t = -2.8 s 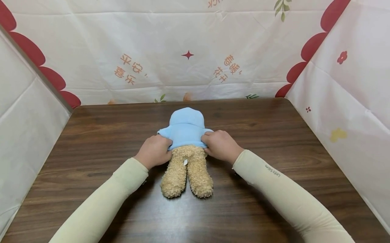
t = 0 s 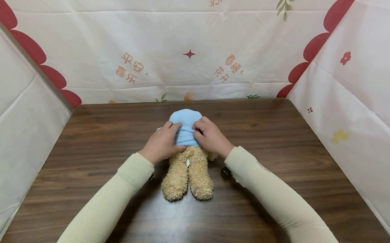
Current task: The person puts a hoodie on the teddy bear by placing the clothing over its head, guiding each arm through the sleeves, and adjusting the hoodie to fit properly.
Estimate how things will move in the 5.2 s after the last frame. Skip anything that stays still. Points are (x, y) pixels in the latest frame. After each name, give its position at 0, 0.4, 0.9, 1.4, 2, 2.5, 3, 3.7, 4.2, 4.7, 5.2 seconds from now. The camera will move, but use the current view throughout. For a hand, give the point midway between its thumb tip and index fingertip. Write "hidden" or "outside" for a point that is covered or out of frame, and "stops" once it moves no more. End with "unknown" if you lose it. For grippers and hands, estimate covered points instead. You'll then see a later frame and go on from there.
left hand: (190, 136) (188, 142) (186, 141) (189, 141) (191, 139) (188, 128) (188, 139) (186, 140) (188, 131) (185, 128) (186, 135)

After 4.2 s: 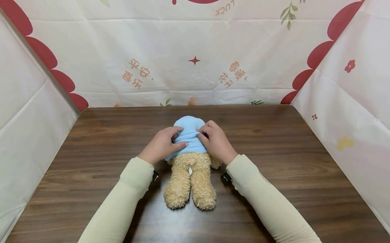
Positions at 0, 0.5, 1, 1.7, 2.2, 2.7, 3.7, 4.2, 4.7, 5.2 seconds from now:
left hand: (191, 136) (188, 133) (190, 140) (189, 147) (188, 148) (191, 141) (191, 148) (189, 150) (189, 150) (197, 141)
right hand: (203, 133) (205, 134) (204, 133) (207, 138) (207, 141) (205, 137) (209, 144) (209, 144) (209, 144) (207, 138)

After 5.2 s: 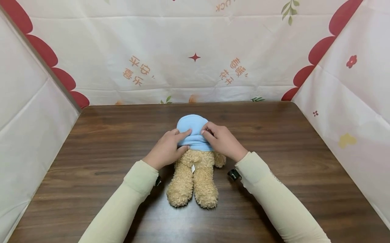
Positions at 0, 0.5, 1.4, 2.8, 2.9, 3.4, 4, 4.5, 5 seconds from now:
tan plush teddy bear: (194, 157) (194, 157) (194, 158) (194, 158) (194, 159) (194, 157) (194, 142) (195, 137) (197, 137)
light blue hoodie: (194, 133) (193, 133) (193, 135) (194, 142) (194, 142) (194, 140) (194, 125) (195, 121) (196, 121)
left hand: (197, 138) (196, 141) (195, 137) (192, 150) (191, 151) (193, 145) (191, 131) (189, 130) (191, 134)
right hand: (208, 135) (205, 128) (206, 135) (208, 150) (208, 151) (205, 148) (206, 125) (212, 125) (215, 128)

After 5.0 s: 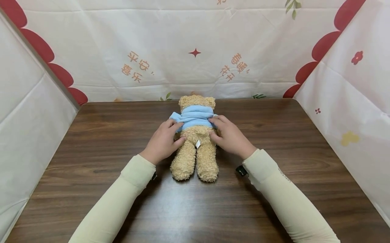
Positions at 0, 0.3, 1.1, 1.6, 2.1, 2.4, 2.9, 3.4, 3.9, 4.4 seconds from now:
left hand: (191, 131) (189, 136) (186, 139) (186, 133) (183, 136) (181, 136) (182, 137) (186, 138) (186, 129) (187, 128)
right hand: (215, 125) (214, 131) (218, 135) (218, 131) (221, 130) (217, 127) (217, 134) (223, 132) (225, 137) (218, 130)

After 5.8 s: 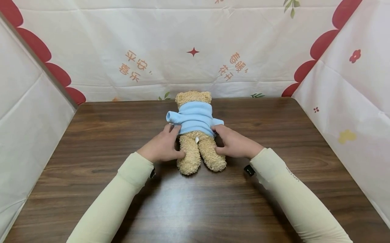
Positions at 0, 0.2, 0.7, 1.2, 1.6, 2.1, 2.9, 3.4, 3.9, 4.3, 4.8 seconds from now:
left hand: (189, 138) (191, 138) (191, 145) (190, 146) (191, 139) (192, 144) (192, 139) (190, 128) (186, 125) (185, 130) (184, 131)
right hand: (219, 137) (217, 140) (217, 146) (218, 146) (218, 139) (218, 143) (220, 142) (216, 137) (215, 138) stops

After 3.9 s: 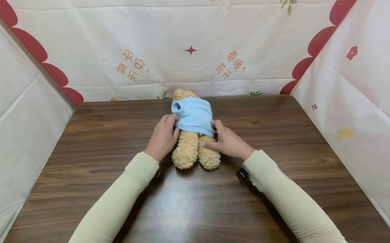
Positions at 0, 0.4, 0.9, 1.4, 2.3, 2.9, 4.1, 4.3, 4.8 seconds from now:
left hand: (184, 124) (183, 129) (182, 130) (178, 133) (174, 131) (178, 124) (177, 125) (177, 122) (174, 127)
right hand: (213, 136) (212, 137) (211, 137) (210, 139) (210, 128) (208, 132) stops

